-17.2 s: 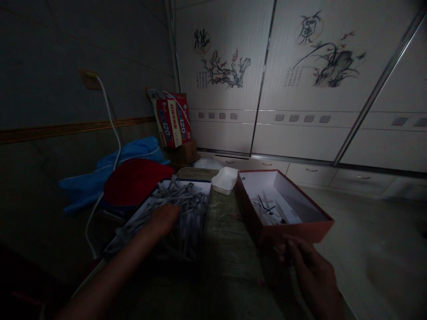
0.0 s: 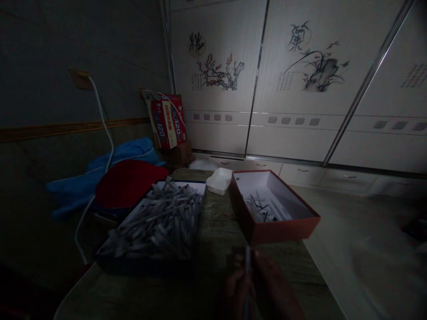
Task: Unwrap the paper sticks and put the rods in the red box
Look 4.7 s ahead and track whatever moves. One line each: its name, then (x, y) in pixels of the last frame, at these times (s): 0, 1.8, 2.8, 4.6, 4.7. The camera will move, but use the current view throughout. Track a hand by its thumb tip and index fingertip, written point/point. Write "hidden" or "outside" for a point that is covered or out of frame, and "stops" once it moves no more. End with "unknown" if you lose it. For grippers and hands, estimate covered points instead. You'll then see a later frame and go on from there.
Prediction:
grey paper stick: (248, 271) (270, 214) hidden hidden hidden
left hand: (246, 275)/(246, 274) (243, 269)/(248, 265) (173, 226)/(181, 230) (234, 252)/(234, 254) (233, 251)/(233, 254)
right hand: (254, 254)/(245, 256) (271, 225)/(268, 219) (286, 252)/(282, 249) (254, 285)/(250, 274) (255, 279)/(249, 273)

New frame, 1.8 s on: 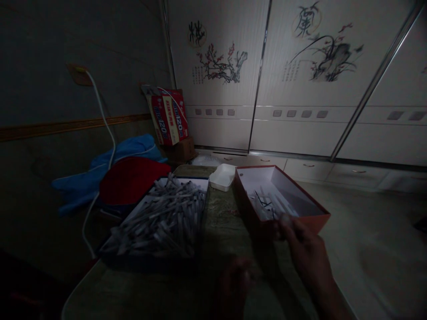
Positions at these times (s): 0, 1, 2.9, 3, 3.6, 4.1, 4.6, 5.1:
left hand: (248, 268)/(252, 263) (176, 224)/(184, 228) (238, 250)/(238, 252) stops
right hand: (278, 223)/(274, 217) (293, 251)/(288, 246) (259, 284)/(255, 272) (260, 278)/(253, 270) (258, 274)/(255, 268) (260, 274)/(255, 269) (257, 277)/(255, 268) (260, 274)/(255, 267)

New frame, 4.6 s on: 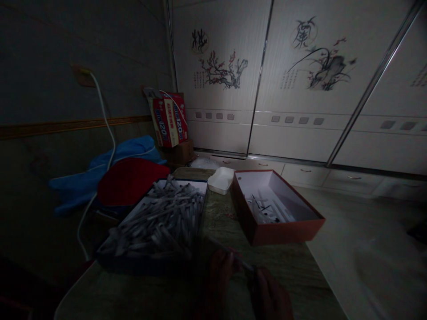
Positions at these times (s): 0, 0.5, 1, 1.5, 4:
grey paper stick: (234, 258) (234, 258) (234, 258) (234, 257) (252, 279)
left hand: (233, 253)/(234, 254) (233, 253)/(233, 252) (233, 252)/(232, 253) (233, 255)/(231, 255) (256, 281)/(257, 278)
right hand: (254, 280)/(252, 271) (257, 278)/(252, 271) (252, 283)/(250, 276) (255, 276)/(249, 271) (255, 258)/(246, 267)

